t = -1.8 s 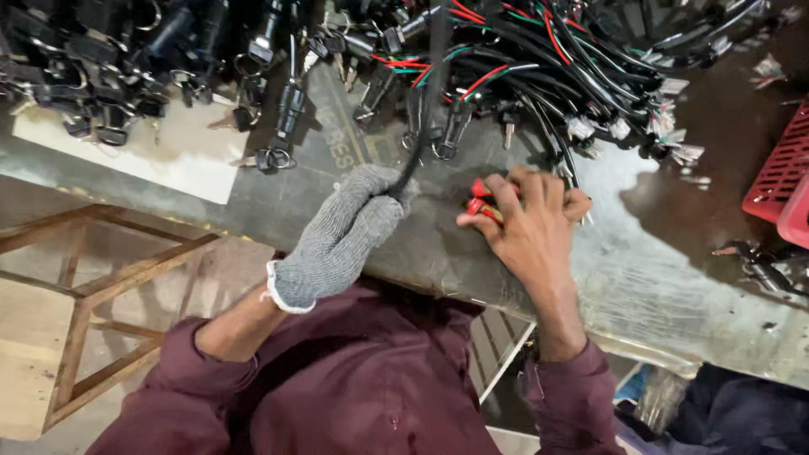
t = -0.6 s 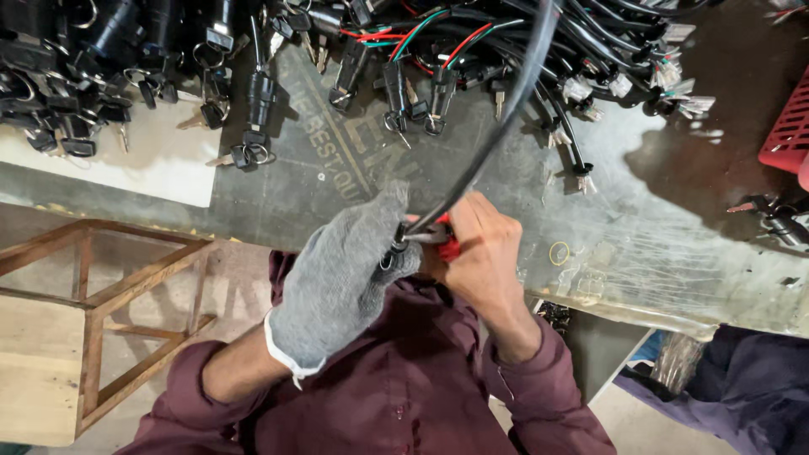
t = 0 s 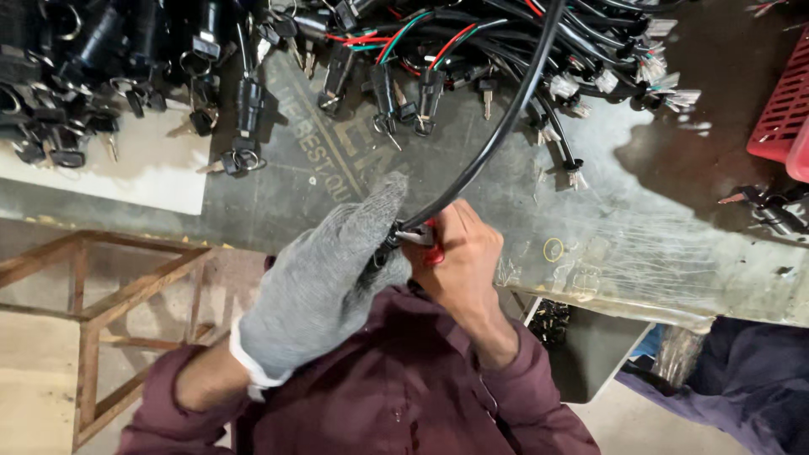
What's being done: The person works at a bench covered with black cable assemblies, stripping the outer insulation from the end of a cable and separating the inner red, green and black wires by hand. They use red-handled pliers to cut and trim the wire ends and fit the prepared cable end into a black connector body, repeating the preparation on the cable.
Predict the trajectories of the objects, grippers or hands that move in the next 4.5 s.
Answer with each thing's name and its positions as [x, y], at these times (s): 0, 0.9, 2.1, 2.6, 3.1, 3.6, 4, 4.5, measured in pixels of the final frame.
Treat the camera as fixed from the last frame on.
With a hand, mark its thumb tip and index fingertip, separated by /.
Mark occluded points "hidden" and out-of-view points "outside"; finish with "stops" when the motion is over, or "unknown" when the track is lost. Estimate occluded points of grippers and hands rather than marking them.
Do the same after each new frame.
red and yellow handled pliers: [430, 240] [510, 218] stops
black key switch with cable: hidden hidden [434, 316] [469, 252] [571, 388] [430, 226] [370, 272] [414, 226]
left hand: [390, 279]/[388, 205] [278, 166]/[180, 24] [363, 300]/[401, 299] [460, 287]/[472, 249] [554, 409]/[541, 347] [434, 285]/[457, 269] [428, 291]/[422, 250] [462, 296]/[463, 267]
right hand: [408, 232]/[426, 221] [535, 40]/[549, 5] [444, 321]/[449, 309] [460, 277]/[467, 288] outside/[795, 423] [437, 252]/[420, 227] [454, 273]/[444, 235] [469, 279]/[461, 240]

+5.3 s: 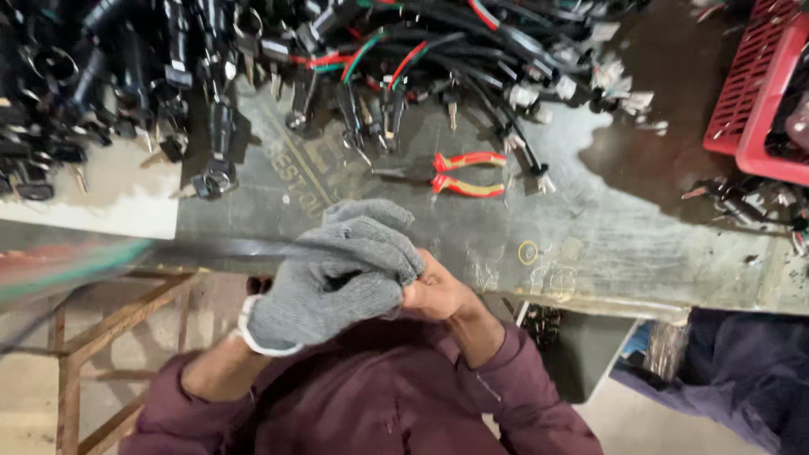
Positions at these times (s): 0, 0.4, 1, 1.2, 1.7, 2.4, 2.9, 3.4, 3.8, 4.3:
red and yellow handled pliers: [445, 174] [445, 174] [427, 226] [433, 244] [422, 240] [415, 251] [408, 231] [464, 166] stops
black key switch with cable: [310, 252] [338, 129] [449, 202] [441, 193] [427, 187] [443, 196] [424, 171] hidden hidden hidden
black key switch with cable: hidden hidden hidden hidden hidden hidden hidden hidden [455, 202] [346, 363]
left hand: [397, 288]/[404, 265] [351, 199]/[356, 161] [381, 273]/[391, 226] [387, 259]/[388, 202] [398, 271]/[374, 199] [386, 287]/[379, 214] [385, 253]/[377, 194] [296, 166]/[216, 61] [456, 225]/[449, 139] [441, 274]/[445, 255]
right hand: [401, 291]/[369, 244] [382, 232]/[436, 162] [412, 235]/[412, 219] [403, 229]/[414, 213] [404, 241]/[406, 220] [395, 252]/[411, 232] [387, 234]/[404, 216] [487, 8]/outside [493, 163]/[470, 170] [396, 372]/[380, 359]

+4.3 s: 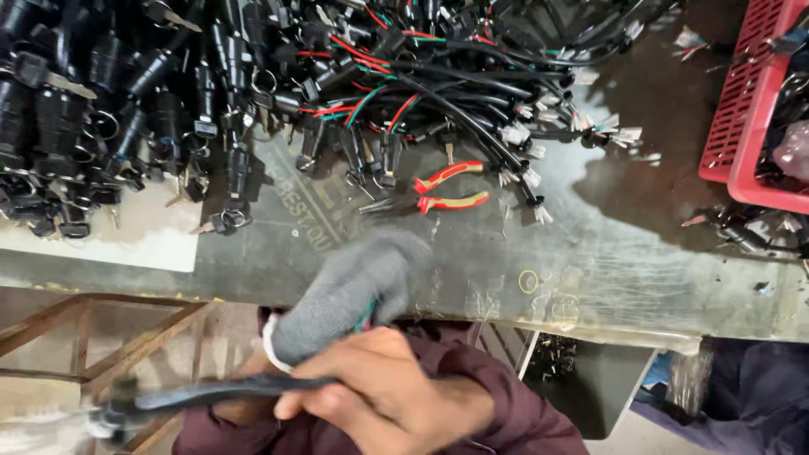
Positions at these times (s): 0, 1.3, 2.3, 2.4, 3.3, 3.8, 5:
red and yellow handled pliers: [427, 195] [427, 195] [427, 195] [427, 195] [427, 195] [436, 217] [417, 327]
black key switch with cable: [310, 379] [363, 201] [330, 254] [350, 225] [380, 197] [402, 210] [422, 278]
left hand: [400, 298]/[407, 281] [358, 265]/[381, 240] [391, 300]/[371, 242] [396, 300]/[381, 254] [388, 274]/[398, 248] [362, 271]/[373, 256] [384, 348]/[368, 294]
right hand: [354, 388]/[341, 375] [387, 272]/[381, 238] [409, 287]/[405, 255] [411, 282]/[401, 264] [405, 266]/[408, 247] [425, 237]/[445, 205] [402, 319]/[419, 304]

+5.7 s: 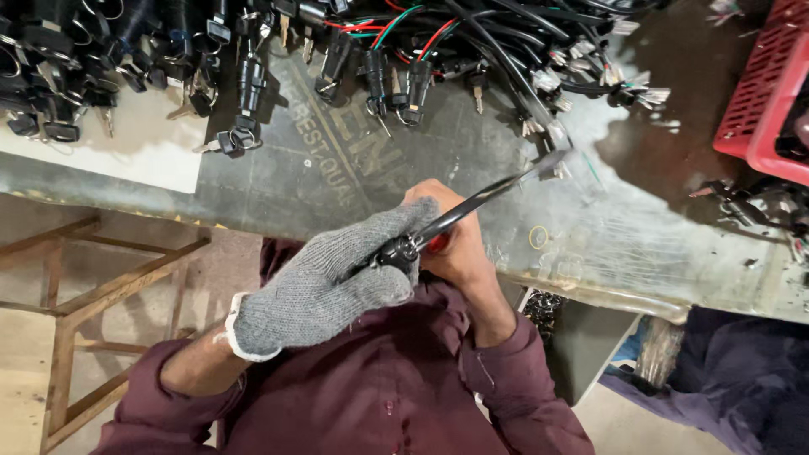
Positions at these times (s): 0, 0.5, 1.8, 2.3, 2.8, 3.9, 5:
red and yellow handled pliers: [436, 240] [474, 103] stops
black key switch with cable: hidden hidden [408, 199] [562, 282] [430, 111] [369, 167] [385, 207]
left hand: [396, 286]/[417, 221] [244, 16]/outside [397, 111]/[418, 85] [562, 332]/[555, 289] [413, 177]/[445, 165] [445, 203]/[447, 161] [448, 257]/[475, 220]
right hand: [403, 237]/[410, 213] [472, 46]/outside [407, 228]/[404, 228] outside/[780, 280] [453, 188]/[451, 133] [455, 202]/[453, 164] [456, 241]/[417, 204]

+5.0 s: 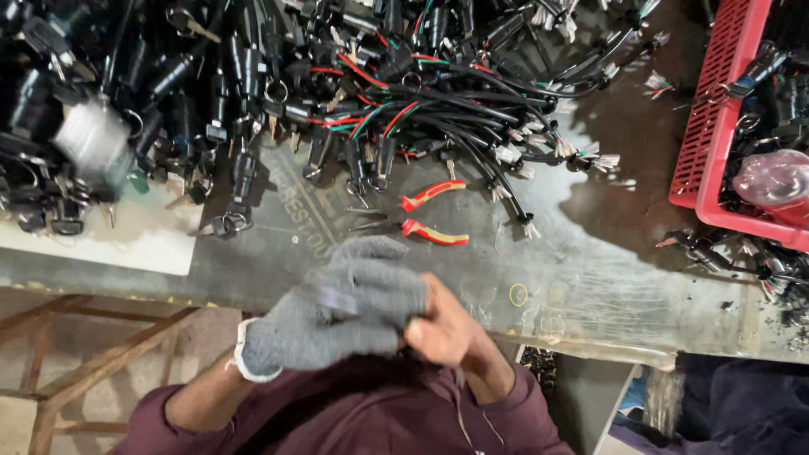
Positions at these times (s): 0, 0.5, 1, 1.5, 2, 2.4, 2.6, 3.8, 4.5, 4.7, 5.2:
red and yellow handled pliers: [412, 216] [412, 216] [432, 214] [426, 265] [415, 273] [420, 282] [421, 282] [445, 204] stops
black key switch with cable: [335, 298] [401, 195] [421, 201] [444, 245] [422, 226] [437, 231] [445, 223] hidden hidden hidden hidden
black key switch with cable: hidden hidden hidden hidden hidden hidden hidden hidden [448, 258] [388, 323] [348, 221]
left hand: [394, 347]/[417, 309] [395, 278]/[404, 228] [378, 256]/[387, 241] [382, 286]/[390, 237] [384, 305]/[381, 237] [383, 299]/[379, 240] [358, 307]/[381, 250] [319, 203]/[289, 129] [407, 264]/[423, 259] [415, 254]/[426, 229] [380, 277]/[395, 233]
right hand: [406, 326]/[371, 288] [414, 265]/[422, 239] [419, 237]/[439, 210] [412, 269]/[415, 259] [398, 284]/[407, 260] [402, 286]/[420, 269] [396, 281]/[421, 271] [418, 98]/[419, 77] [509, 228]/[470, 214] [442, 340]/[388, 327] [425, 272]/[437, 248]

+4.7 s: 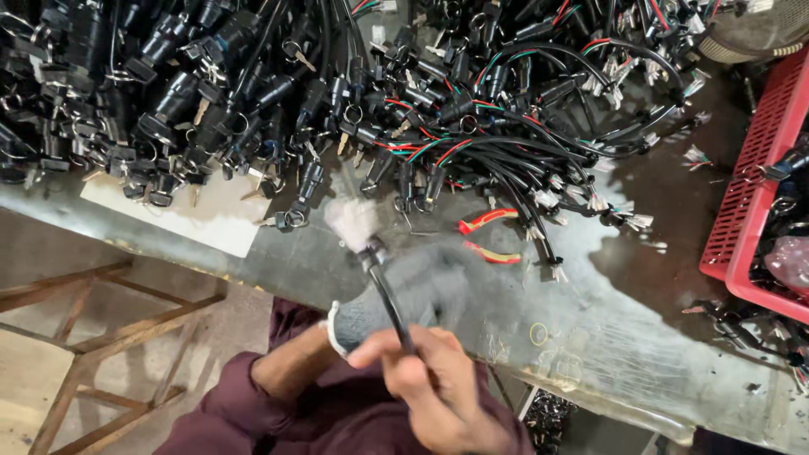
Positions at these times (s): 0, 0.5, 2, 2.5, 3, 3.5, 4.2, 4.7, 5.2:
red and yellow handled pliers: [473, 236] [473, 236] [473, 236] [473, 236] [473, 236] [473, 236] [473, 236] [497, 299] [458, 289]
black key switch with cable: [404, 335] [386, 235] [369, 279] [385, 260] [411, 238] [386, 271] [414, 200] [473, 257] [468, 272]
left hand: [439, 277]/[452, 257] [407, 288]/[426, 253] [421, 298]/[414, 265] [430, 295]/[436, 254] [434, 293]/[435, 252] [426, 322]/[436, 303] [407, 251]/[418, 238] [445, 325]/[447, 270] [431, 325]/[434, 253]
right hand: [453, 356]/[405, 337] [446, 294]/[460, 275] [443, 308]/[438, 270] [432, 304]/[435, 274] [437, 293]/[425, 280] [434, 326]/[407, 283] [424, 278]/[469, 220] [464, 287]/[469, 264] [426, 282]/[449, 271]

